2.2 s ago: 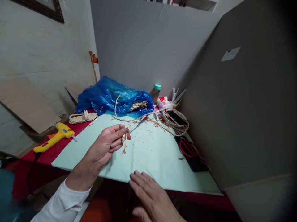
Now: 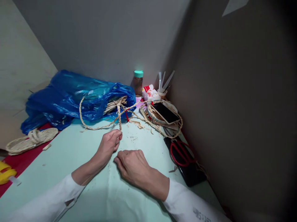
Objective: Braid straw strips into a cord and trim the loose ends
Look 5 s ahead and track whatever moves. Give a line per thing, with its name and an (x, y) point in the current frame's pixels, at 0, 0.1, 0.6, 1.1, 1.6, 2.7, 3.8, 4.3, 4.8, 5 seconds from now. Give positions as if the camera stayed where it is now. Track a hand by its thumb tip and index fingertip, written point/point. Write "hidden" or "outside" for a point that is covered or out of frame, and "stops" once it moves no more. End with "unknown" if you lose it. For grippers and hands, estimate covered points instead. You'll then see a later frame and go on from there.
braided straw cord: (119, 114) (119, 113) (121, 115) (118, 114) (117, 112) (109, 112) (132, 119) (134, 122) (134, 123) (132, 125)
red-handled scissors: (180, 152) (180, 152) (180, 152) (180, 152) (177, 149) (150, 151) (139, 135) (144, 134) (143, 134) (139, 138)
left hand: (123, 131)/(119, 140) (122, 131)/(119, 140) (123, 133)/(120, 141) (122, 132)/(120, 140) (118, 134)/(118, 142) (112, 129)/(117, 132) (128, 146)/(125, 153) (132, 148)/(130, 155) (131, 149)/(129, 156) (129, 143)/(129, 142)
right hand: (116, 160)/(120, 161) (116, 160)/(121, 162) (115, 161)/(119, 161) (145, 151)/(146, 152) (182, 153)/(181, 150) (144, 150)/(148, 137) (126, 143)/(133, 131) (131, 137)/(138, 126) (129, 139)/(136, 128) (125, 144)/(133, 131)

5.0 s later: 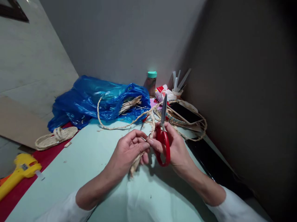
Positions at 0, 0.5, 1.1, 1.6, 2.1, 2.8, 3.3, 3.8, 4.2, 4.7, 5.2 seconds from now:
braided straw cord: (153, 121) (143, 127) (144, 117) (150, 119) (143, 122) (139, 119) (132, 118) (132, 118) (135, 118) (142, 119) (144, 121)
red-handled scissors: (163, 136) (158, 136) (161, 134) (172, 131) (165, 133) (156, 138) (146, 154) (146, 155) (146, 154) (142, 161) (146, 161)
left hand: (150, 141)/(149, 141) (140, 136)/(146, 126) (140, 137)/(146, 128) (143, 138)/(146, 129) (144, 137)/(147, 140) (135, 129)/(135, 126) (129, 125)/(129, 130) (126, 125)/(127, 130) (128, 129)/(128, 130) (129, 132)/(132, 132) (131, 134)/(129, 135)
right hand: (148, 141)/(154, 129) (151, 142)/(158, 127) (164, 138)/(159, 124) (163, 130)/(163, 126) (156, 137)/(156, 132) (149, 144)/(152, 147) (143, 156)/(146, 168) (141, 155)/(143, 169) (142, 153)/(143, 169) (138, 156)/(139, 187) (140, 156)/(134, 174)

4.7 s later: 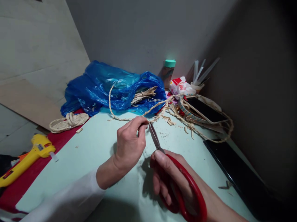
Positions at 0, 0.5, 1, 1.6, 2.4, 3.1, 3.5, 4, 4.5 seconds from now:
braided straw cord: (160, 111) (163, 114) (167, 118) (169, 118) (173, 124) (179, 137) (173, 130) (160, 133) (160, 135)
red-handled scissors: (165, 160) (167, 160) (196, 135) (190, 137) (196, 135) (196, 131) (192, 132) (185, 131) (176, 127)
left hand: (144, 125)/(148, 125) (146, 127)/(146, 127) (156, 131)/(158, 127) (154, 130)/(157, 132) (172, 154)/(177, 156) (162, 115)/(166, 108) (163, 115)/(167, 114) (164, 123)/(162, 124) (162, 124)/(165, 124)
right hand: (156, 153)/(155, 186) (158, 153)/(148, 170) (180, 128)/(178, 131) (176, 131)/(174, 134) (186, 127)/(178, 125) (185, 125)/(184, 123) (181, 127)/(181, 124) (171, 130)/(174, 127) (168, 123)/(173, 117)

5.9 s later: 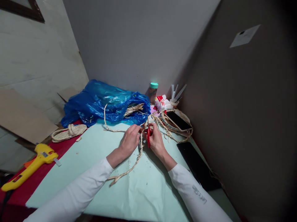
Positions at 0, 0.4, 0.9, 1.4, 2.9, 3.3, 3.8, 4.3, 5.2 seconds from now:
braided straw cord: (142, 139) (140, 141) (140, 137) (143, 134) (149, 127) (150, 127) (149, 127) (148, 127) (139, 127)
red-handled scissors: (148, 134) (146, 134) (152, 132) (164, 147) (174, 151) stops
left hand: (138, 133)/(143, 132) (137, 134)/(141, 134) (137, 133)/(141, 133) (140, 131)/(145, 133) (145, 132)/(148, 132) (148, 131)/(151, 131) (147, 128)/(148, 128) (147, 129)/(147, 128) (143, 123)/(142, 121)
right hand: (145, 132)/(146, 126) (144, 133)/(145, 126) (147, 131)/(148, 127) (168, 150)/(166, 149) (149, 133)/(149, 134) (150, 131)/(149, 129) (149, 131)/(149, 127) (150, 131)/(150, 127) (142, 134)/(141, 133)

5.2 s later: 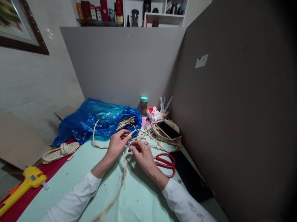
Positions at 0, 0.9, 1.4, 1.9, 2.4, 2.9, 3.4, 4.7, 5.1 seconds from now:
braided straw cord: (129, 141) (135, 147) (148, 140) (129, 131) (127, 133) (123, 133) (126, 135) (131, 140) (132, 140)
red-handled scissors: (162, 163) (162, 163) (162, 163) (148, 157) (155, 160) (158, 159) (147, 158) (135, 163) (136, 163)
left hand: (132, 136)/(132, 134) (141, 153)/(141, 156) (131, 158)/(131, 161) (117, 143)/(118, 146) (120, 147)/(120, 147) (117, 145)/(121, 146) (115, 144)/(120, 142) (122, 150)/(123, 148) (123, 151)/(124, 148)
right hand: (131, 147)/(131, 146) (136, 142)/(137, 133) (163, 122)/(169, 116) (150, 160)/(150, 159) (162, 162)/(155, 160) (160, 163)/(154, 156) (146, 175)/(142, 162) (135, 163)/(131, 172) (134, 164)/(132, 172)

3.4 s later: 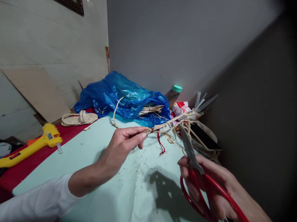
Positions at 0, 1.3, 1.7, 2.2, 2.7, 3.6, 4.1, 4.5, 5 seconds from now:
braided straw cord: (163, 125) (171, 135) (172, 135) (171, 137) (172, 139) (180, 147) (190, 155) (188, 155) (173, 144)
red-handled scissors: (197, 171) (175, 173) (176, 174) (176, 173) (172, 171) (190, 163) (206, 160) (203, 160) (187, 159)
left hand: (147, 133)/(151, 131) (154, 143)/(156, 141) (155, 145)/(158, 142) (154, 145)/(157, 144) (156, 150)/(160, 148) (167, 165)/(170, 167) (170, 169)/(176, 176) (168, 169)/(172, 180) (164, 159)/(166, 159)
right hand: (202, 204)/(178, 169) (184, 175)/(164, 179) (174, 171)/(166, 179) (167, 168)/(163, 179) (165, 172)/(163, 179) (175, 156)/(177, 155) (196, 147)/(198, 152) (194, 147)/(198, 150) (174, 158)/(181, 152)

